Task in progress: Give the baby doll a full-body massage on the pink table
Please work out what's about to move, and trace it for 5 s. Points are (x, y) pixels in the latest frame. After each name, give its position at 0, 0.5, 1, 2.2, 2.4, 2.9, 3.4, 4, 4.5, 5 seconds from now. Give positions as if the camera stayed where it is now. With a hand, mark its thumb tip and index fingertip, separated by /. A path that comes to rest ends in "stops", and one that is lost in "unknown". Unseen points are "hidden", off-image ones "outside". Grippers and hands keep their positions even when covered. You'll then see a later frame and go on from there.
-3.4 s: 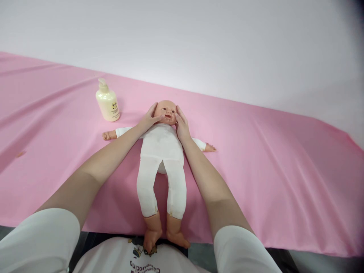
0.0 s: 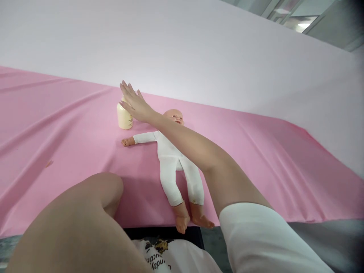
right hand: (119, 103)/(117, 86) (172, 136)/(167, 123) (166, 150)/(161, 143) (172, 139)/(167, 131) (174, 145)/(174, 133) (175, 152)/(165, 148) (187, 140)/(185, 134) (180, 153)/(174, 140) (184, 153)/(185, 159) (188, 142)/(192, 150)

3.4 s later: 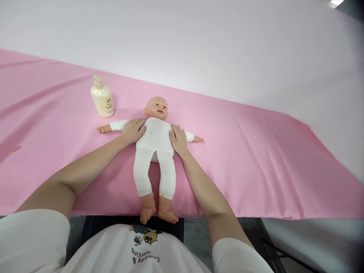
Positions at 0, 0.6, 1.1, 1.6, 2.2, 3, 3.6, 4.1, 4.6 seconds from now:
left hand: (145, 126)/(146, 120) (153, 140)/(157, 124) (153, 137)/(150, 140) (145, 129)/(141, 135) (146, 129)/(140, 133) (149, 129)/(146, 117) (137, 116)/(127, 110) (139, 117)/(127, 107) (140, 120)/(134, 104)
right hand: (171, 131)/(170, 125) (159, 144)/(155, 131) (161, 144)/(164, 150) (170, 133)/(174, 142) (171, 133)/(176, 131) (180, 128)/(200, 122) (181, 126)/(192, 122) (177, 128)/(198, 118) (180, 130)/(195, 115)

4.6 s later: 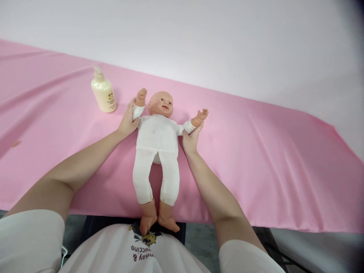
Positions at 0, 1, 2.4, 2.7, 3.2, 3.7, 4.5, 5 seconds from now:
left hand: (144, 116)/(137, 98) (140, 113)/(124, 94) (139, 114)/(127, 94) (143, 118)/(138, 98) (144, 124)/(154, 116) (143, 116)/(136, 97) (147, 120)/(149, 111) (138, 114)/(135, 101)
right hand: (186, 128)/(204, 112) (189, 128)/(215, 121) unknown

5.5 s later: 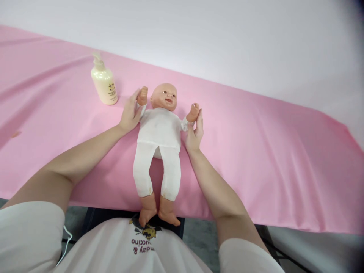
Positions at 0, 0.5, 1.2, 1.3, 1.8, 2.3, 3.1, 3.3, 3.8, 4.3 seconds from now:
left hand: (141, 109)/(139, 89) (150, 116)/(159, 108) (139, 107)/(139, 90) (148, 114)/(153, 103) (147, 112)/(154, 103) (132, 100)/(127, 83) (140, 109)/(141, 90) (127, 99)/(124, 82) (150, 117)/(156, 105) (138, 105)/(128, 85)
right hand: (190, 123)/(201, 108) (181, 125)/(179, 113) (197, 121)/(207, 107) (189, 123)/(196, 109) (184, 123)/(189, 110) (197, 122)/(209, 108) (193, 121)/(198, 110) (201, 121)/(205, 113) (180, 125)/(182, 113) (194, 122)/(205, 112)

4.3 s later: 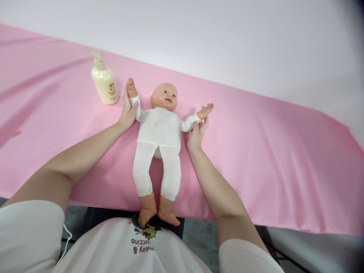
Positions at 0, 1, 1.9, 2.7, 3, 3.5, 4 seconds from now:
left hand: (138, 105)/(128, 84) (140, 105)/(130, 86) (143, 109)/(137, 90) (146, 114)/(150, 102) (139, 106)/(130, 87) (145, 115)/(155, 109) (142, 106)/(136, 89)
right hand: (195, 121)/(205, 112) (191, 122)/(204, 111) (188, 125)/(199, 113) (185, 126)/(184, 116) (191, 125)/(203, 114) (184, 126)/(182, 117) (190, 123)/(202, 114)

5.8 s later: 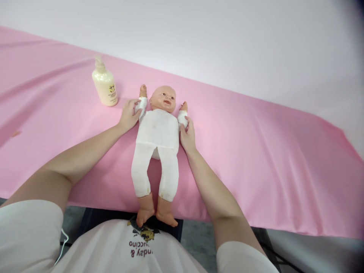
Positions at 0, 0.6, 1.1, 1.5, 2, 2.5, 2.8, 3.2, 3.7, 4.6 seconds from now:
left hand: (141, 110)/(140, 102) (139, 109)/(140, 105) (138, 112)/(137, 97) (139, 115)/(135, 113) (136, 121)/(135, 119) (142, 114)/(135, 103) (140, 112)/(139, 104) (141, 112)/(141, 106) (141, 114)/(140, 102) (140, 117)/(140, 109)
right hand: (181, 124)/(184, 117) (180, 124)/(184, 117) (182, 125)/(185, 116) (183, 130)/(187, 127) (181, 134)/(186, 137) (187, 122)/(196, 116) (187, 123)/(196, 119) (181, 123)/(183, 116) (181, 126)/(188, 114) (182, 127)/(185, 125)

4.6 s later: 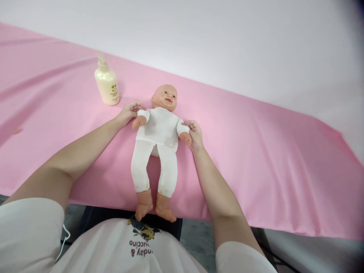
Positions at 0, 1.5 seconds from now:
right hand: (183, 127)/(186, 125) (185, 124)/(195, 113)

